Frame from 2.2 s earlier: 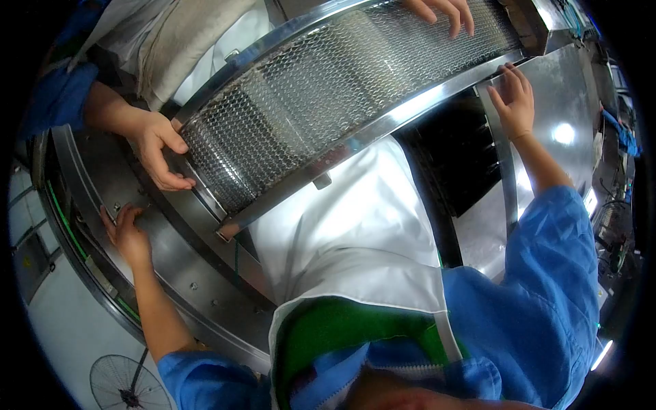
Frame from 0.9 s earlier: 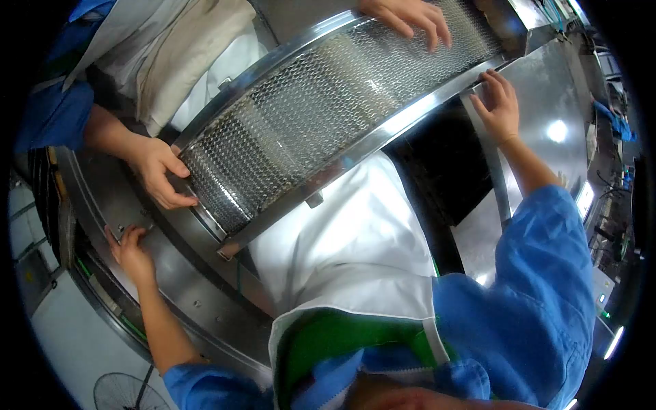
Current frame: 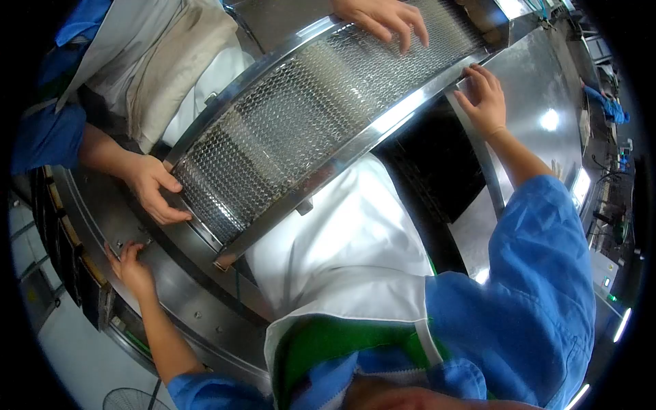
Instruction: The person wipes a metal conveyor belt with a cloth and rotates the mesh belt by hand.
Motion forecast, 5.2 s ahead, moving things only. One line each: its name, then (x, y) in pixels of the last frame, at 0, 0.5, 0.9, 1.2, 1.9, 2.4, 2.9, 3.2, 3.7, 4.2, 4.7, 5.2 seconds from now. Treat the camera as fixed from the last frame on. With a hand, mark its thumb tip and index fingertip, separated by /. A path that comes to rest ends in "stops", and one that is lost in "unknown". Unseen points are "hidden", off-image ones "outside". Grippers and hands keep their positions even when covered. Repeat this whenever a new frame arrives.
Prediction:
left hand: (133, 260)/(137, 249) (133, 258)/(137, 249) (133, 259)/(137, 250) (133, 259)/(137, 250) (133, 259)/(137, 250) (132, 259)/(137, 248) (132, 257)/(137, 249) (133, 258)/(138, 248) (133, 259)/(138, 249) (131, 251)/(128, 242) (127, 243)/(142, 246) (134, 260)/(133, 246)

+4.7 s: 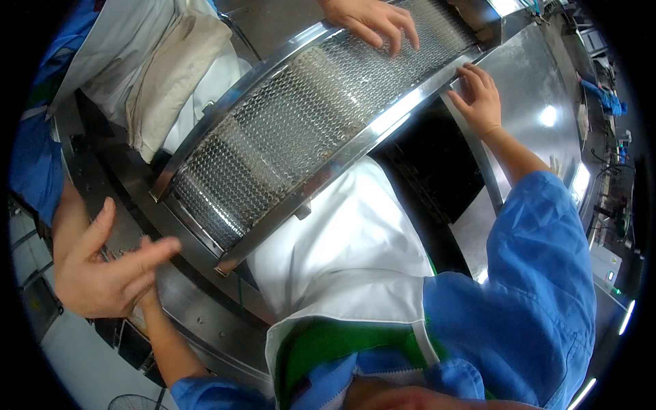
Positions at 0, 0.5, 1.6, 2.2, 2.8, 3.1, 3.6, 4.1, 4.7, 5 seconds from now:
left hand: (129, 250)/(144, 253) (136, 267)/(136, 254) stops

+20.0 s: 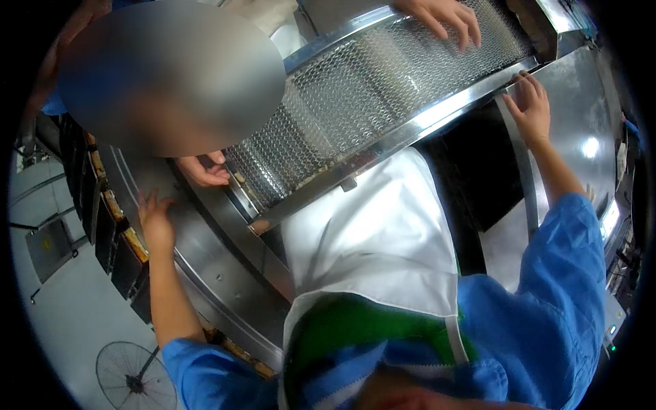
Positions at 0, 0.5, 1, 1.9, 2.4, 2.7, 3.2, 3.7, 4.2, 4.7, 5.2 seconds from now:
right hand: (508, 95)/(518, 74) (507, 95)/(517, 74) (508, 95)/(518, 74) (501, 139)/(508, 136) (505, 154)/(509, 150) stops

